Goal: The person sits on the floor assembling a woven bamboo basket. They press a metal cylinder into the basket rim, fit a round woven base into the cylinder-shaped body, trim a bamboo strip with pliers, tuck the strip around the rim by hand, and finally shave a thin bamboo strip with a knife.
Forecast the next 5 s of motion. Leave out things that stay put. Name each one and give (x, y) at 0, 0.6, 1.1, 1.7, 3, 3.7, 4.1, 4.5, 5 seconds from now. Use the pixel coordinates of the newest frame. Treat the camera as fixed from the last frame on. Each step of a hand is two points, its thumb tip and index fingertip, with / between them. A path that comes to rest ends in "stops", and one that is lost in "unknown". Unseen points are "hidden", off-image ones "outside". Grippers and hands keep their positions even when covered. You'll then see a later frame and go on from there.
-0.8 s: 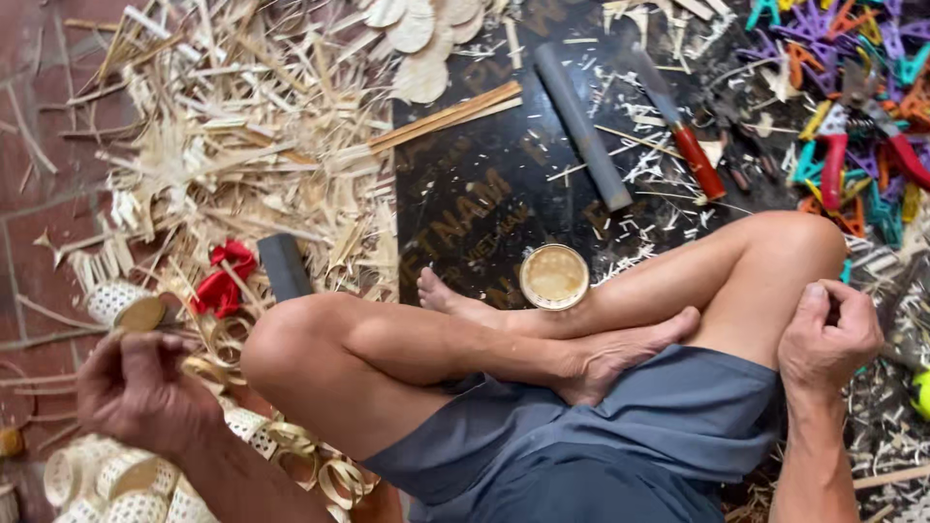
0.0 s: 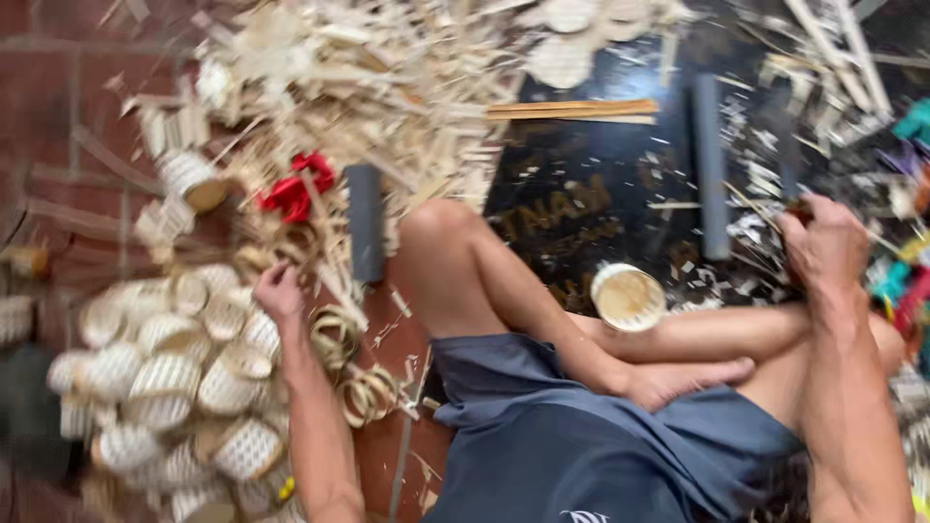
knife with red handle: (792, 189) hidden hidden hidden (681, 284) (620, 278) (600, 252) (604, 271) (609, 269)
thin bamboo strip: hidden hidden hidden (257, 226) (581, 217) (486, 243) (274, 180) (275, 235) hidden
left hand: (290, 255)/(286, 249) (221, 237)/(222, 231) (279, 214)/(289, 223) (268, 215)/(267, 223) (614, 277)/(619, 262) (526, 300)/(541, 282) (323, 200)/(322, 196) (253, 242)/(252, 244) (225, 224)/(225, 221)
right hand: (783, 209)/(797, 197) (766, 204)/(785, 191) (812, 228)/(822, 220) (813, 234)/(817, 226) (644, 307)/(640, 298) (593, 297)/(589, 285) (581, 257)/(576, 247) (584, 276)/(581, 272) (590, 275)/(587, 271)

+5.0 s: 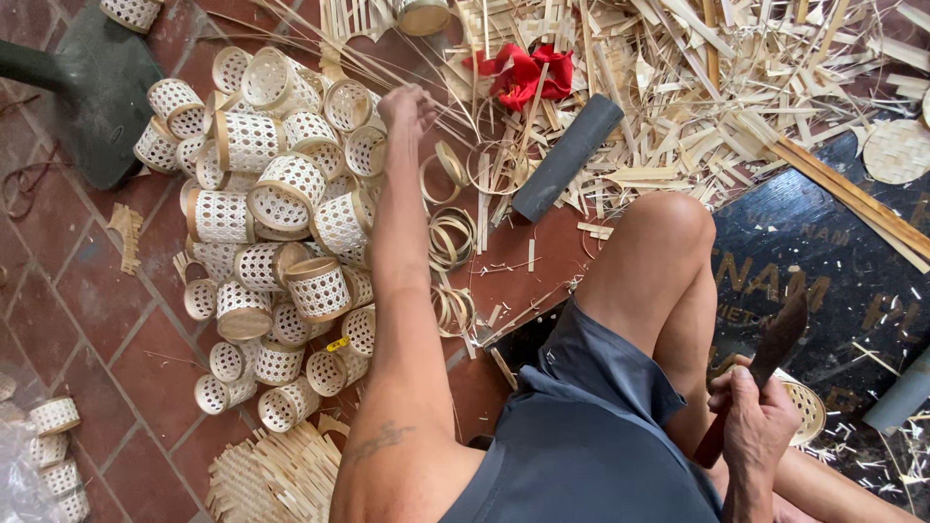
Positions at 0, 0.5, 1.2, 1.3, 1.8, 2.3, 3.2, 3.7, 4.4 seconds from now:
knife with red handle: (756, 372) (778, 348) outside outside outside outside outside outside outside
thin bamboo strip: (381, 73) (498, 55) (913, 326) (901, 339) outside (919, 428) (919, 481) outside outside
left hand: (422, 80)/(420, 75) (514, 70)/(519, 68) outside outside outside outside outside outside outside
right hand: (743, 369)/(736, 361) (749, 342)/(745, 324) outside outside outside outside outside outside outside

